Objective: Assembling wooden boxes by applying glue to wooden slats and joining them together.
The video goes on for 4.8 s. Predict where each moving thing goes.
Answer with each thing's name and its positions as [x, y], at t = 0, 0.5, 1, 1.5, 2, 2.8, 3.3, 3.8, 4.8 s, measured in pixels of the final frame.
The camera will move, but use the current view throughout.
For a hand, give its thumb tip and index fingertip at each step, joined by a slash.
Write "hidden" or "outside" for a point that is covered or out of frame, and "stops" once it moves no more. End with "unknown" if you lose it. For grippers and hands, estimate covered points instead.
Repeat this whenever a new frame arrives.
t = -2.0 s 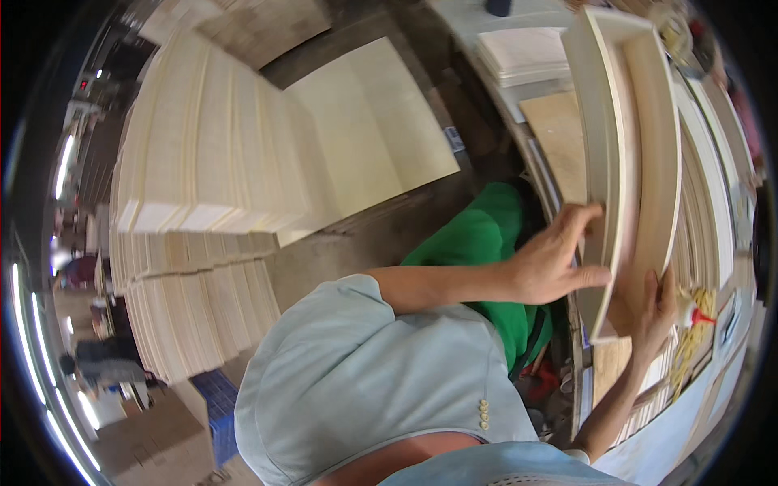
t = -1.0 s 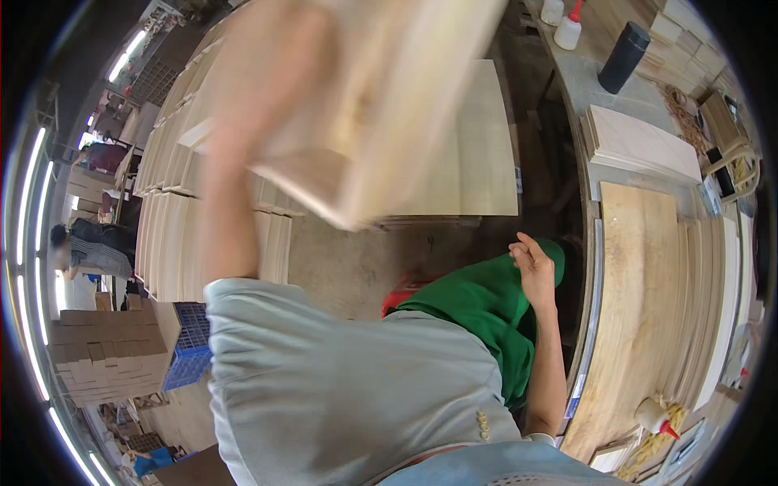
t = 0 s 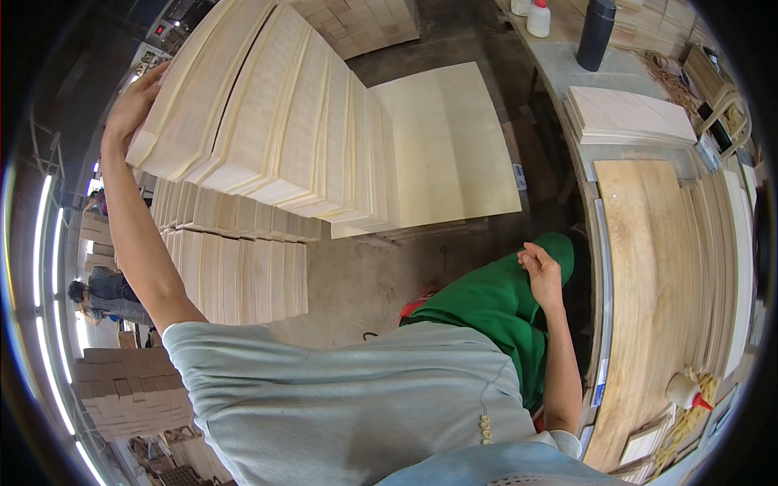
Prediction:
pair of long wooden slats: [727, 267] [727, 267] [727, 267] [735, 269] [740, 266] [630, 317] [630, 321] [631, 314] [650, 303]
white glue bottle with red nozzle: [684, 391] [684, 391] [684, 391] [684, 391] [684, 391] [684, 391] [684, 391] [684, 391] [651, 355]
right hand: [525, 257]/[525, 244] [526, 259]/[526, 247] [575, 266]/[575, 260] unknown

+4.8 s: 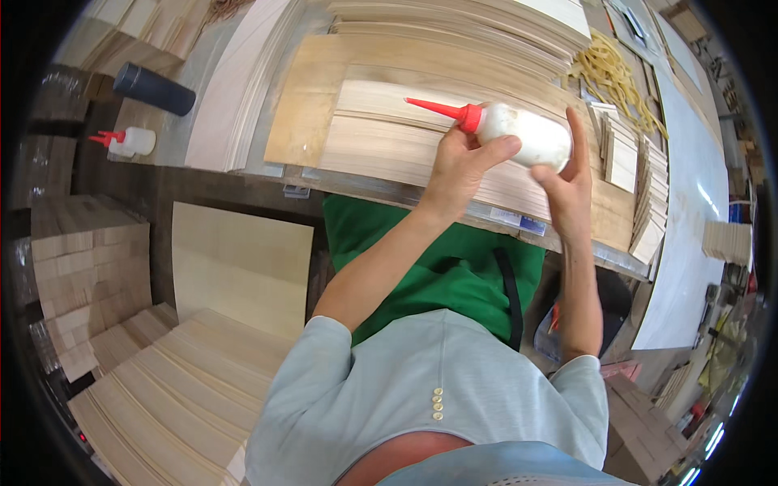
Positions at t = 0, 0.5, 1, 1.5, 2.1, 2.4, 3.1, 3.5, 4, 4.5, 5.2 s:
pair of long wooden slats: [444, 143] [434, 134] [437, 126] [435, 127] [444, 129] [443, 133] [465, 139] [455, 148] [447, 137] [445, 137] [442, 144]
white glue bottle with red nozzle: [520, 134] [550, 90] [429, 26] [417, 30] [439, 33] [498, 47] [614, 107] [634, 121] [424, 64] [397, 70] [517, 106]
left hand: [520, 146]/[508, 113] [413, 190]/[417, 117] [386, 191]/[396, 115] [385, 189]/[392, 112] [384, 188]/[391, 112] [380, 187]/[389, 112] [369, 183]/[385, 109] [354, 173]/[359, 88] [356, 171]/[345, 86] [354, 169]/[340, 81] [345, 168]/[344, 87]
right hand: [529, 169]/[557, 112] [563, 97]/[548, 71] [413, 24]/[425, 3] [401, 28]/[416, 5] [422, 30]/[444, 7] [486, 48]/[505, 27] [613, 112]/[626, 96] [637, 123]/[637, 110] [411, 73]/[428, 46] [380, 81]/[405, 47] [506, 118]/[526, 92]

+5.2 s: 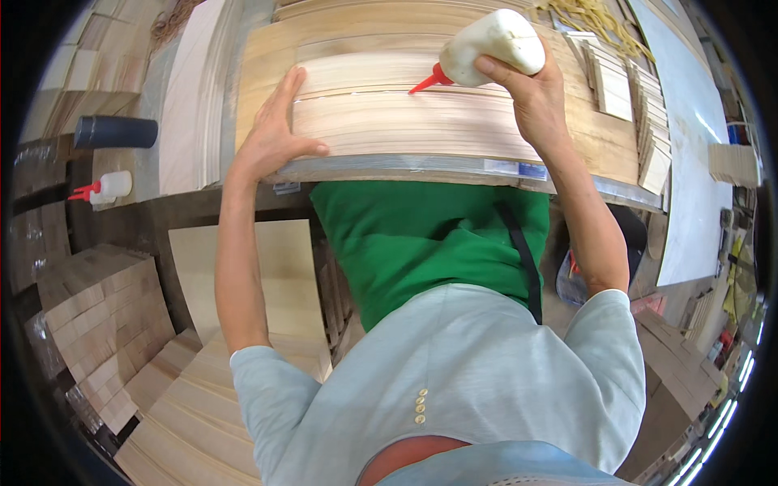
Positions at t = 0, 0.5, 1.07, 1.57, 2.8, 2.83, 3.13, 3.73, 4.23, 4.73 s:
pair of long wooden slats: [416, 103] [423, 92] [421, 92] [420, 91] [434, 91] [434, 91] [433, 92] hidden hidden [424, 104]
white glue bottle with red nozzle: [489, 49] [615, 101] [551, 70] [585, 87] [618, 88] [618, 87] [614, 90] [622, 134] [624, 174] [633, 150]
left hand: [319, 152]/[299, 70] [311, 152]/[299, 68] [310, 153]/[298, 71] [310, 153]/[299, 70] [428, 160]/[460, 78] stops
right hand: [477, 61]/[493, 29] [613, 107]/[620, 87] [541, 77]/[552, 50] [580, 95]/[594, 75] [619, 89]/[625, 80] [618, 88]/[624, 79] [616, 90]/[623, 82] [625, 134]/[627, 123] [627, 179]/[632, 167] [640, 157]/[635, 133]

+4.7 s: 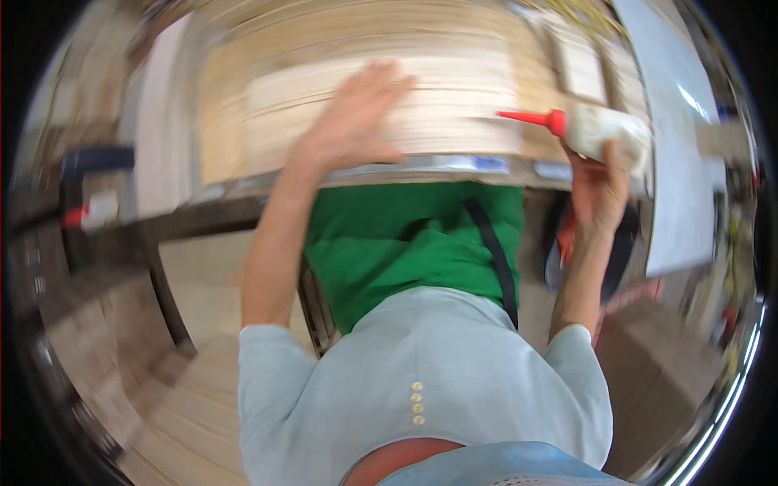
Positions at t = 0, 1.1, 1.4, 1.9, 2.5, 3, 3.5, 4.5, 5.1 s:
pair of long wooden slats: [383, 107] [389, 98] [393, 96] [394, 94] [393, 112] [388, 101] stops
white glue bottle with red nozzle: [603, 132] [199, 116] [202, 89] [211, 42] outside [550, 2] [525, 22] stops
thin plywood panel: [159, 110] [159, 110] [159, 110] [159, 110] [159, 110] [159, 110] [161, 111] [380, 86] [369, 82]
left hand: [392, 153]/[411, 78] [419, 156]/[431, 86] [418, 150]/[431, 81] [417, 154]/[430, 83] [409, 158]/[424, 83] [236, 121]/[207, 84] [174, 147]/[146, 140] [231, 145]/[240, 116] [241, 112]/[243, 96]
right hand: [610, 140]/[604, 115] [224, 112]/[213, 92] [225, 81]/[211, 61] [227, 30]/[219, 11] outside outside [522, 21]/[510, 7] [513, 92]/[514, 79] [516, 86]/[516, 73]

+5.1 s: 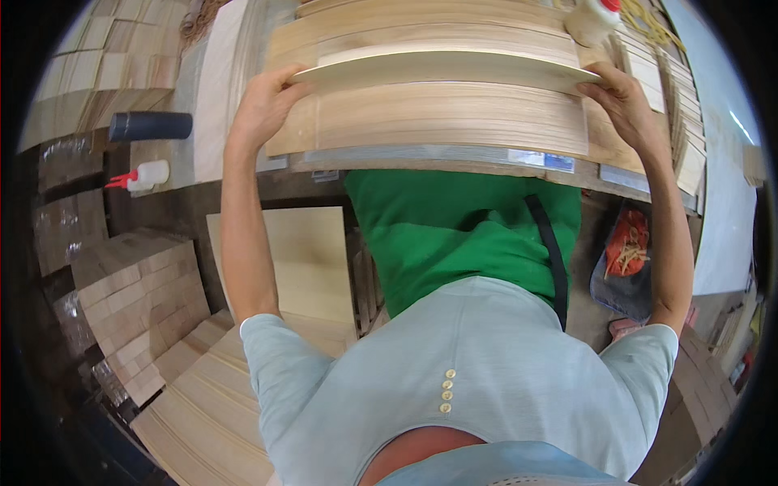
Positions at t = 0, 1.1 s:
thin plywood panel: [446, 66] [497, 68]
left hand: [308, 85]/[310, 70] [423, 68]/[423, 56]
right hand: [582, 84]/[582, 72] [624, 92]/[655, 83]

